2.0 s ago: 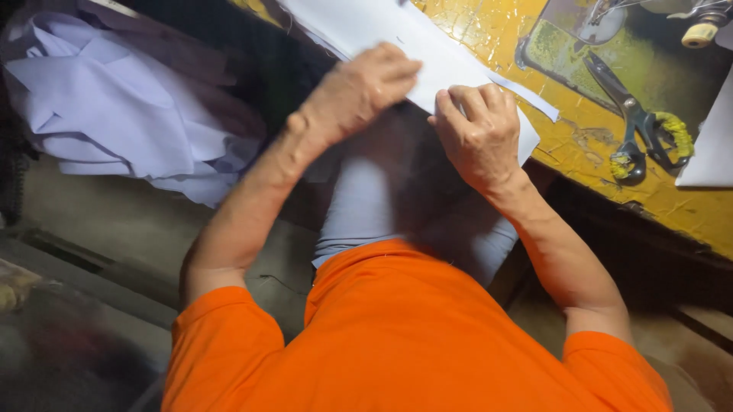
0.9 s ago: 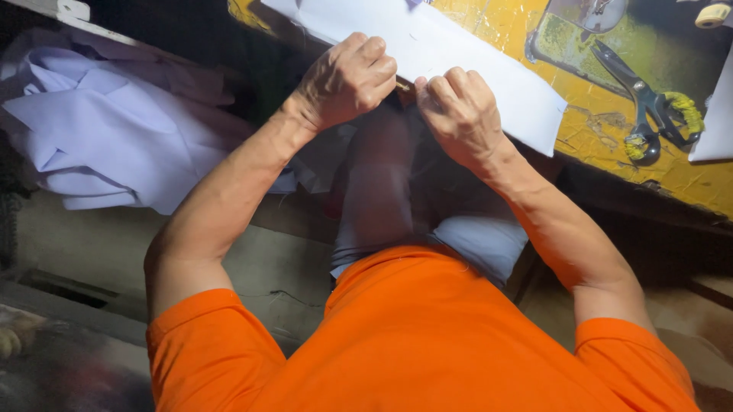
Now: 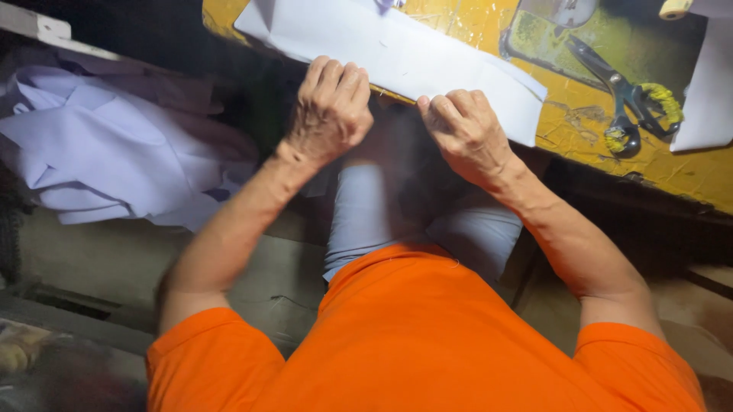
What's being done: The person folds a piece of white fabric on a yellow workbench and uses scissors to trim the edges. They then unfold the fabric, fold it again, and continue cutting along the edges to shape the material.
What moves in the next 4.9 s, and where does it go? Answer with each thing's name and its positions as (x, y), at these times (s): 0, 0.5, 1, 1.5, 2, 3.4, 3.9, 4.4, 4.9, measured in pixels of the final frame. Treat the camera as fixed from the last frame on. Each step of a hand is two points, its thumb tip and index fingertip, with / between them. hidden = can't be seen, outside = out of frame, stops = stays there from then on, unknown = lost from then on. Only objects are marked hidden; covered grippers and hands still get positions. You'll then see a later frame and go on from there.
white folded fabric piece: (395, 57) (413, 54) (407, 53) (398, 61) (395, 66) stops
scissors with yellow-wrapped handles: (623, 92) (623, 92) (626, 93) (628, 107) (568, 107) (532, 96) (524, 91) (514, 86) (501, 78)
left hand: (355, 101)/(355, 83) (417, 56)/(362, 24) (446, 59)/(371, 17) (446, 73)/(375, 23) (447, 73)/(376, 25) stops
right hand: (428, 105)/(423, 98) (457, 107)/(436, 103) (640, 136)/(649, 97) (661, 142)/(631, 97) (604, 108)/(557, 104) (555, 102)/(526, 89) (549, 97)/(515, 86) (551, 94)/(502, 81) (530, 86)/(491, 75)

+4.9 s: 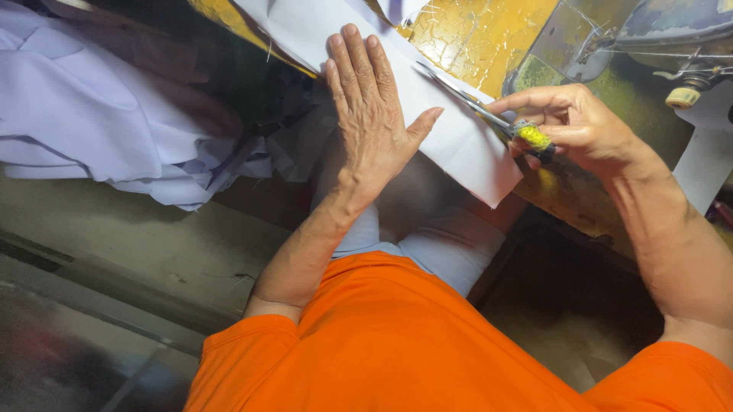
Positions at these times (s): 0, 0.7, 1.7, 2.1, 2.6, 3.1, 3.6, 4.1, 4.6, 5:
white folded fabric piece: (393, 87) (393, 88) (394, 91) (396, 95) (397, 98) (448, 122) (450, 119) (443, 128) (445, 126) (447, 120)
scissors with yellow-wrapped handles: (498, 120) (483, 114) (473, 108) (590, 149) (615, 161) stops
left hand: (446, 104)/(373, 38) (442, 105)/(371, 39) (440, 104)/(372, 40) (445, 113)/(379, 48) (346, 73)/(348, 60) (363, 97)/(352, 97) (356, 78)/(354, 94) (342, 107)/(357, 101) (382, 97)/(355, 114) (403, 94)/(351, 53)
right hand: (526, 135)/(489, 113) (504, 129)/(475, 104) (490, 120)/(465, 97) (615, 188)/(606, 160) (477, 161)/(466, 146) (436, 163)/(446, 154) (384, 107)/(403, 121) (396, 131)/(391, 122) (420, 143)/(415, 143) (432, 151)/(411, 141)

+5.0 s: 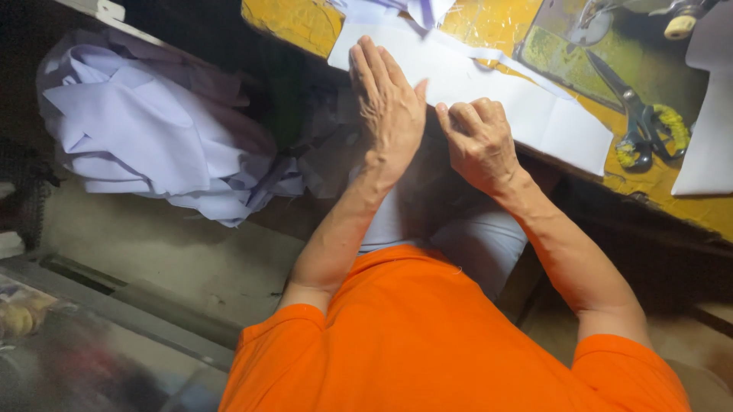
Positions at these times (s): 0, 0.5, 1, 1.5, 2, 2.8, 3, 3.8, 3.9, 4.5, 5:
white folded fabric piece: (470, 92) (455, 79) (462, 86) (468, 92) (464, 89) (465, 91) (463, 91) (456, 91) stops
scissors with yellow-wrapped handles: (637, 112) (637, 112) (637, 112) (637, 111) (660, 108) (544, 81) (535, 82) (530, 89) (529, 90) (523, 88) (512, 84)
small bunch of white fabric scraps: (412, 11) outside outside stops
left hand: (428, 80)/(381, 47) (431, 83)/(382, 42) (428, 92)/(386, 44) (433, 90)/(403, 38) (444, 84)/(402, 37) (444, 91)/(405, 39) stops
right hand: (458, 116)/(438, 108) outside (421, 34)/outside (641, 154)/(658, 130) (685, 145)/(669, 98) (576, 81)/(536, 79) (561, 88)/(526, 77) (550, 91)/(522, 82) (551, 91)/(523, 82) (542, 98)/(512, 84) (536, 90)/(505, 78)

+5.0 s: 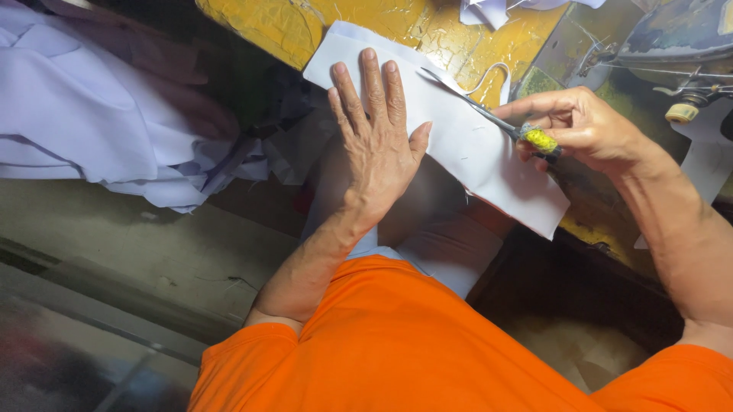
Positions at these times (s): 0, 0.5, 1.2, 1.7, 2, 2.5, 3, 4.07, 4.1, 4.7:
scissors with yellow-wrapped handles: (504, 126) (500, 120) (494, 116) (493, 114) (486, 110) (481, 103) (476, 99) (457, 87) stops
left hand: (430, 121)/(393, 61) (430, 122)/(385, 62) (431, 122)/(376, 61) (432, 122)/(375, 63) stops
right hand: (529, 139)/(497, 116) (524, 135)/(493, 112) (517, 127)/(489, 107) (516, 127)/(490, 106) (511, 125)/(483, 103) (506, 118)/(480, 97) (503, 107)/(473, 92) (490, 101)/(454, 79) (494, 103)/(454, 80) (489, 96)/(452, 78)

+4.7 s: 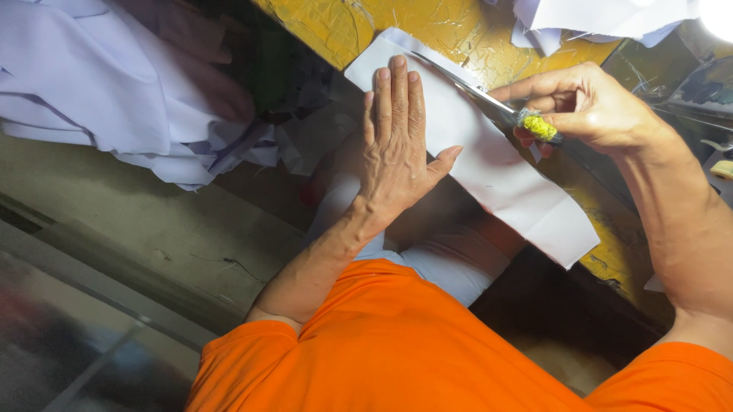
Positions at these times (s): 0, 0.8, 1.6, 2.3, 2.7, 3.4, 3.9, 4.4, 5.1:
white folded fabric piece: (472, 145) (471, 146) (469, 145) (467, 146) (466, 146) (454, 153) (417, 129) (396, 157) (476, 227)
scissors with yellow-wrapped handles: (500, 109) (490, 99) (483, 95) (472, 90) (471, 90) (543, 173) (631, 205) (648, 228) (648, 228)
thin white fabric strip: hidden hidden hidden hidden hidden (503, 82) (503, 82) (476, 117) hidden
left hand: (461, 145)/(414, 76) (460, 149)/(414, 76) (462, 148)/(415, 78) (464, 146)/(414, 77) (463, 148)/(414, 78) (433, 139)/(413, 83) (412, 128)/(386, 128) (374, 162)/(374, 146) (471, 200)/(485, 191)
right hand: (530, 123)/(494, 99) (524, 112)/(484, 90) (538, 112)/(477, 87) (518, 108)/(466, 80) (498, 106)/(464, 78) (567, 203)/(541, 164) (633, 247)/(639, 237) (475, 154)/(498, 187) (490, 224)/(511, 232)

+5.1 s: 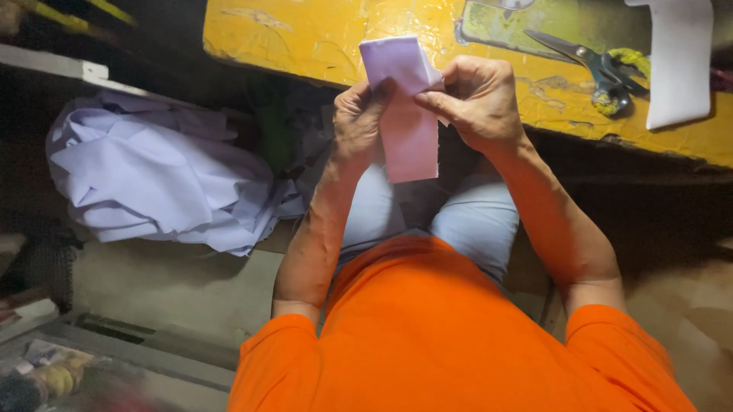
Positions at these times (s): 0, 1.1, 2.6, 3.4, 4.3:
scissors with yellow-wrapped handles: (596, 66) (577, 112) (447, 163) (444, 158) (445, 156)
left hand: (388, 86)/(402, 81) (382, 63)/(393, 56) (381, 78)/(392, 68) (382, 85)/(392, 83) (392, 93)/(401, 85)
right hand: (412, 98)/(433, 97) (561, 144)/(578, 122) (436, 193)/(446, 155) (434, 190)/(443, 152) (438, 186)/(449, 148)

